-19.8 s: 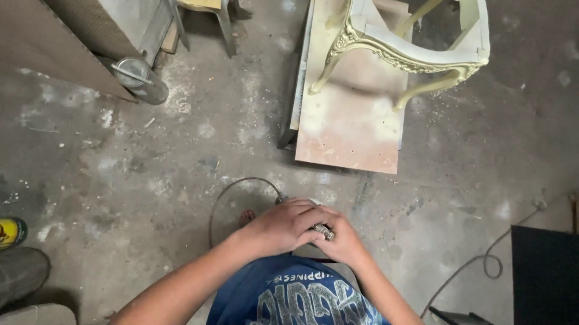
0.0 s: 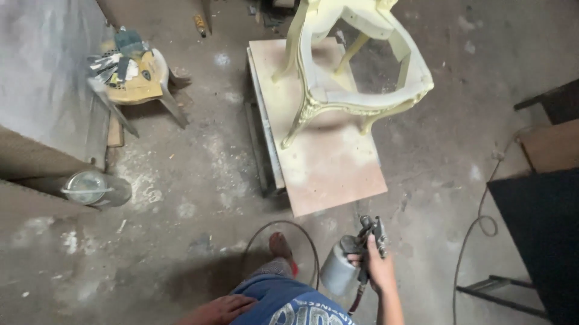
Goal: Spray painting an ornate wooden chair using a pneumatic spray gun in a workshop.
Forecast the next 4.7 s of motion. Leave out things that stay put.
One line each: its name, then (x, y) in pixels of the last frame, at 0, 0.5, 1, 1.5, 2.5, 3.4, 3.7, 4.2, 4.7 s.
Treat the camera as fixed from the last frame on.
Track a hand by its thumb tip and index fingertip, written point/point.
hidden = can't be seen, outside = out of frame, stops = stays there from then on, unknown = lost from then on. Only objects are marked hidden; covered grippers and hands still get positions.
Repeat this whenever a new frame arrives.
metal spray gun with paint cup: (355, 255) (289, 280) (262, 237) (221, 213) (177, 135) (165, 33) outside outside outside
dark red air hose: (312, 248) outside (204, 316) (168, 292) (141, 179) (156, 49) (148, 25) outside outside
left hand: outside/(259, 306) outside unknown
right hand: (370, 236)/(358, 246) (297, 265)/(297, 268) (259, 228)/(266, 239) (217, 202)/(223, 214) (175, 129)/(183, 143) (167, 19)/(175, 42) outside/(179, 3) outside outside

